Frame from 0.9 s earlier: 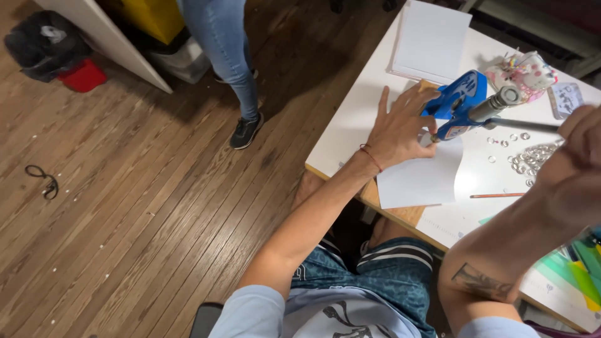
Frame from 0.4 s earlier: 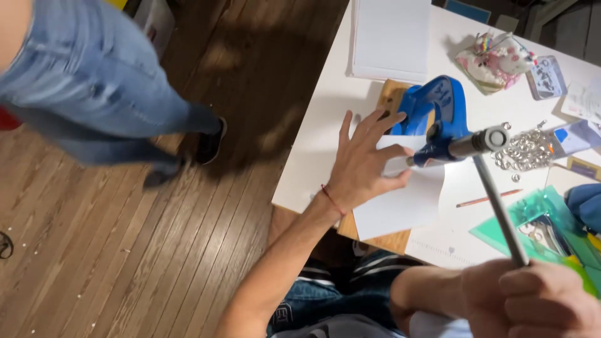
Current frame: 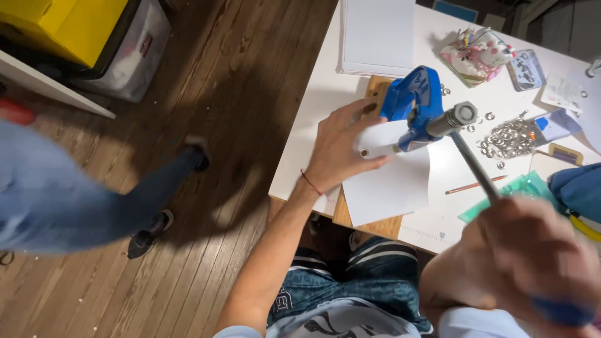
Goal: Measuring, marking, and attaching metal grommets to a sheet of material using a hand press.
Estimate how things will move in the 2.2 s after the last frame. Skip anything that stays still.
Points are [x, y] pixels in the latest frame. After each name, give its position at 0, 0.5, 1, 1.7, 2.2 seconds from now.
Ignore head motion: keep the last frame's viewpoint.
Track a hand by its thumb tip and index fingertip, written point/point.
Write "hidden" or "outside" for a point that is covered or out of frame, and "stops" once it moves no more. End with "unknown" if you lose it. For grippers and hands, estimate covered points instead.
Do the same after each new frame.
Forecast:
white sheet with grommets: [385, 177] [383, 172] [403, 208] [529, 307] outside
metal lever of blue hand press: [485, 182] [485, 80] stops
left hand: [389, 163]/[386, 119] [367, 153]/[352, 114] [383, 206]/[360, 146] [455, 285]/[472, 310] [576, 324]/[567, 330]
right hand: [574, 280]/[531, 268] [488, 88]/[495, 58] [418, 199]/[431, 185] outside outside

